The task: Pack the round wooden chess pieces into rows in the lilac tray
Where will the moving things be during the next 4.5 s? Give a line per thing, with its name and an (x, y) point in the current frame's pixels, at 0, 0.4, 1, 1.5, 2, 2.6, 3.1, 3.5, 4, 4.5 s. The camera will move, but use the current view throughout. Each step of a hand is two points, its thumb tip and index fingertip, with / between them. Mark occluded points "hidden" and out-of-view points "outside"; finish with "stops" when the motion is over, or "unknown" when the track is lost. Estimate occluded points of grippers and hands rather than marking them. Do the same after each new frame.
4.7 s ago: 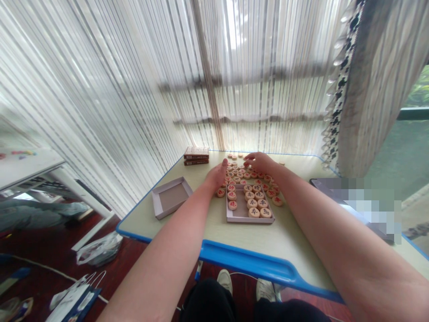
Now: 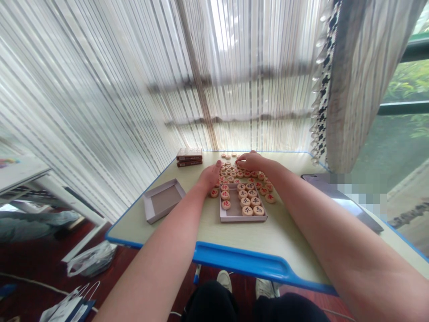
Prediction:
left hand: (220, 160)/(223, 169) (221, 160)/(223, 169) (220, 160)/(224, 169) (220, 160)/(223, 169) (221, 160)/(224, 169) (221, 160)/(224, 169) (214, 157)/(221, 167) (215, 158)/(222, 168) (208, 163)/(212, 168) (211, 172)/(211, 174)
right hand: (239, 163)/(238, 163) (248, 164)/(245, 160) (244, 165)/(243, 163) (247, 164)/(245, 162) (244, 166)/(245, 164) (244, 167)/(242, 165) (242, 161)/(246, 160) (240, 162)/(245, 164) (230, 201)/(233, 196) (227, 209)/(229, 205)

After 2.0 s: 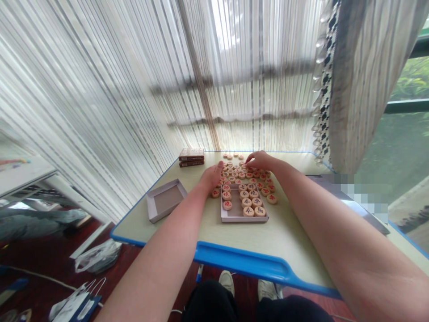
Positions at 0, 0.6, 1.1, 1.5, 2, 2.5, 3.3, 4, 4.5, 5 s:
left hand: (222, 161)/(225, 169) (222, 161)/(225, 169) (215, 158)/(222, 167) (216, 158)/(223, 169) (209, 164)/(213, 168) (212, 173)/(212, 175) (212, 174)/(212, 178) (212, 175)/(212, 178) (212, 179)/(215, 172) (216, 176)/(217, 172)
right hand: (246, 166)/(246, 164) (245, 167)/(244, 165) (243, 162)/(247, 161) (241, 163)/(246, 164) (231, 201)/(234, 197) (228, 210)/(230, 206) (225, 206)/(225, 201) (227, 205)/(225, 203) (254, 172)/(252, 167) (279, 168)/(274, 163)

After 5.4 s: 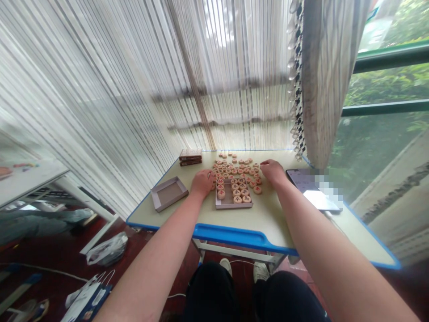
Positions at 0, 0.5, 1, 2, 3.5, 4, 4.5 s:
round wooden chess piece with red character: (257, 190) (258, 190) (248, 188) (222, 199) stops
right hand: (262, 168)/(260, 166) (258, 192)/(258, 190) (248, 189)/(250, 190) (224, 201)/(226, 204) stops

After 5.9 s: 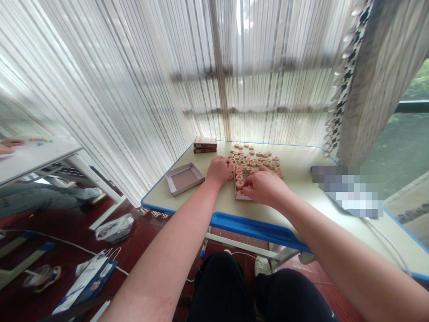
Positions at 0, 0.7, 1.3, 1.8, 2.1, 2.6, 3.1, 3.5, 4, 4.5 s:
right hand: (245, 187)/(247, 190) (269, 164)/(264, 159) (266, 163)/(261, 162) (267, 163)/(261, 159) (274, 167)/(267, 158) (281, 165)/(277, 159) (281, 164)/(277, 157) (288, 165)/(282, 158) (286, 168)/(278, 162) (267, 166)/(264, 167)

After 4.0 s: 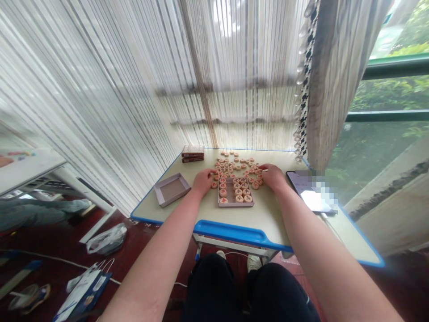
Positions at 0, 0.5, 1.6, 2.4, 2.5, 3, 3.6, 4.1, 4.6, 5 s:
right hand: (264, 175)/(259, 169) (248, 174)/(246, 175) (252, 178)/(253, 176) (231, 187)/(229, 182) (227, 195)/(224, 190) (222, 206)/(222, 202) (221, 204)/(221, 199) (221, 205)/(221, 200) (224, 200)/(221, 202) (229, 192)/(222, 195)

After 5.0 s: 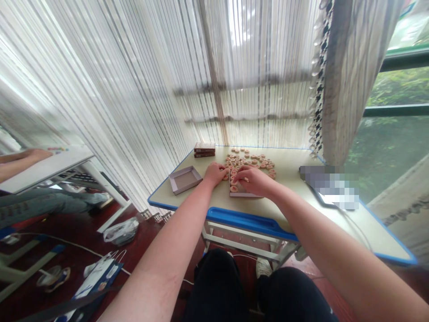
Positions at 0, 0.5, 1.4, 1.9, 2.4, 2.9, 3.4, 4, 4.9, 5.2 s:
left hand: (229, 169)/(226, 169) (229, 163)/(227, 160) (232, 163)/(233, 168) (235, 163)/(234, 172) (236, 164)/(233, 174) (234, 161)/(234, 171) (234, 162)/(234, 171) (224, 164)/(230, 164) (225, 168)/(233, 169) (226, 169)/(233, 169)
right hand: (241, 180)/(234, 183) (241, 172)/(236, 171) (240, 171)/(242, 171) (240, 177)/(241, 178) (241, 177)/(240, 176) (241, 176)/(239, 175) (240, 175)/(240, 174) (246, 167)/(246, 166) (248, 164)/(250, 170) (248, 164)/(251, 172)

